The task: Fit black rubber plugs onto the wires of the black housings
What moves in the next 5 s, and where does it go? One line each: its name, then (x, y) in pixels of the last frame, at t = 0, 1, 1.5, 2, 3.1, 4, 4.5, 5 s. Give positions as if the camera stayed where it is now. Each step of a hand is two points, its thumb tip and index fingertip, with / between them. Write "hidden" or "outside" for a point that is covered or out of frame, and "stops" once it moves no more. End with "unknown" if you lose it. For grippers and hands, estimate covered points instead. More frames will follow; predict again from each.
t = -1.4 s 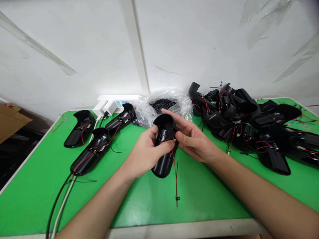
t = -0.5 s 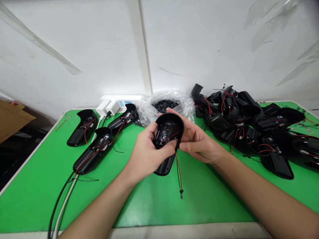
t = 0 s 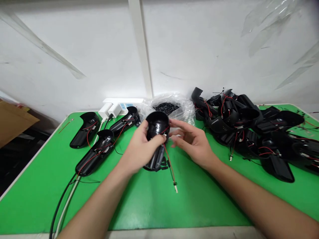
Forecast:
black housing with red wire: (156, 139) (129, 123) (129, 126) (124, 136) stops
black housing with red wire: hidden (235, 114) (233, 118) hidden (131, 124) (147, 122) (162, 127) (152, 129)
small black rubber plug: hidden hidden hidden hidden (161, 151) (168, 138) (173, 129) (166, 127)
left hand: (168, 133)/(161, 125) (141, 124)/(125, 110) (138, 123)/(127, 116) (131, 105)/(140, 110) (120, 102)/(140, 108) (147, 115)/(142, 113) (166, 128)/(157, 118) (159, 122)/(156, 122)
right hand: (171, 140)/(167, 120) (232, 122)/(226, 115) (232, 120)/(230, 119) unknown

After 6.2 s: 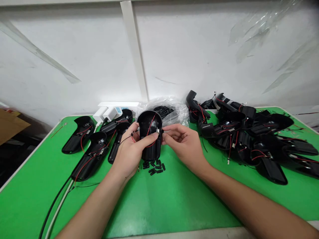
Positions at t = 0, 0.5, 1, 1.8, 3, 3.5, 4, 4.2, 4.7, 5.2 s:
left hand: (160, 130)/(149, 129) (161, 134)/(152, 127) (161, 131)/(153, 125) (162, 131)/(152, 129) (160, 134)/(150, 134) (158, 135)/(149, 136) (156, 137)/(146, 138) (157, 136)/(150, 137) (158, 135)/(150, 138) (157, 134)/(152, 133)

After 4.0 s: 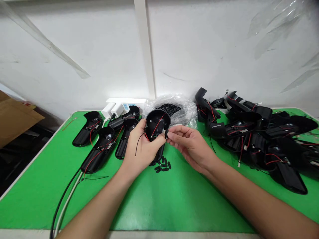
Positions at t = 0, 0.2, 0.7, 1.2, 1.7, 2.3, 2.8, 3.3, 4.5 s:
black housing with red wire: (158, 135) (157, 134) (157, 135) (158, 136) (159, 135) (159, 135) (159, 136) (157, 135) (160, 145)
left hand: (163, 134)/(153, 134) (165, 133)/(157, 133) (165, 132)/(157, 134) (164, 131)/(159, 130) (167, 132)/(161, 130) (166, 132)/(160, 128) (167, 132)/(161, 129) (164, 131)/(160, 131) (171, 140)/(169, 138)
right hand: (167, 135)/(169, 132) (168, 135)/(170, 131) (168, 136)/(171, 133) (167, 134)/(170, 133) (167, 134)/(170, 134) (167, 134)/(170, 134) (167, 136)/(169, 136) (166, 135)/(168, 134) (170, 141)/(170, 119)

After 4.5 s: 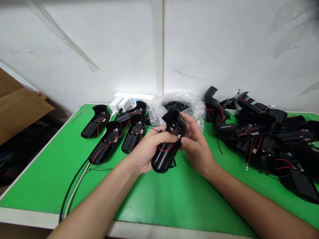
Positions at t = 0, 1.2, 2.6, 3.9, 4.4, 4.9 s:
black housing with red wire: (168, 141) (174, 141) (176, 142) (210, 166) (212, 165) (183, 136)
left hand: (180, 137)/(177, 135) (197, 165)/(190, 145) (196, 162)/(190, 145) (189, 170)/(195, 167) (188, 172)/(197, 161) (184, 133)/(179, 126)
right hand: (179, 138)/(180, 116) (175, 151)/(175, 117) (176, 145)/(175, 119) (174, 147)/(191, 154) (181, 142)/(179, 154) (193, 130)/(183, 106)

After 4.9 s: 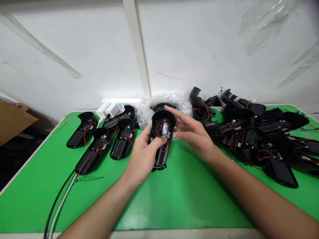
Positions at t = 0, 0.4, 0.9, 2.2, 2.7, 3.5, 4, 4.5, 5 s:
black housing with red wire: (161, 139) (160, 140) (156, 145) (59, 132) (63, 133) stops
black housing with red wire: (210, 126) (210, 126) (210, 126) (210, 126) (210, 126) (174, 107) (162, 116) (144, 130) (144, 136)
left hand: (168, 136)/(165, 128) (166, 135)/(163, 128) (168, 140)/(159, 130) (82, 121)/(67, 130) (162, 129)/(166, 109) (172, 99)/(170, 108) (140, 109)/(145, 110) (143, 112)/(141, 110) (148, 120)/(151, 118)
right hand: (175, 132)/(165, 109) (170, 141)/(163, 110) (169, 147)/(157, 113) (168, 137)/(159, 132) unknown

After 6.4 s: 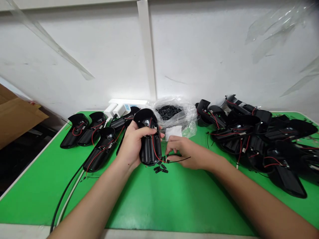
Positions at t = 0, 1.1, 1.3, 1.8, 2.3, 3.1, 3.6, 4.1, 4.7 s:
black housing with red wire: (149, 137) (157, 138) (158, 139) (160, 140) (161, 141) (159, 144) stops
small black rubber plug: (166, 158) (168, 136) (168, 138) (169, 139) (170, 140) stops
left hand: (158, 129)/(151, 121) (165, 133)/(160, 125) (165, 133)/(162, 126) (168, 135)/(166, 124) (168, 137)/(168, 126) (172, 138)/(165, 132) (171, 140)/(165, 133) stops
right hand: (167, 160)/(167, 157) (167, 140)/(169, 136) (167, 143)/(172, 137) (167, 144)/(174, 137) (168, 147)/(174, 137) (171, 147)/(175, 140) stops

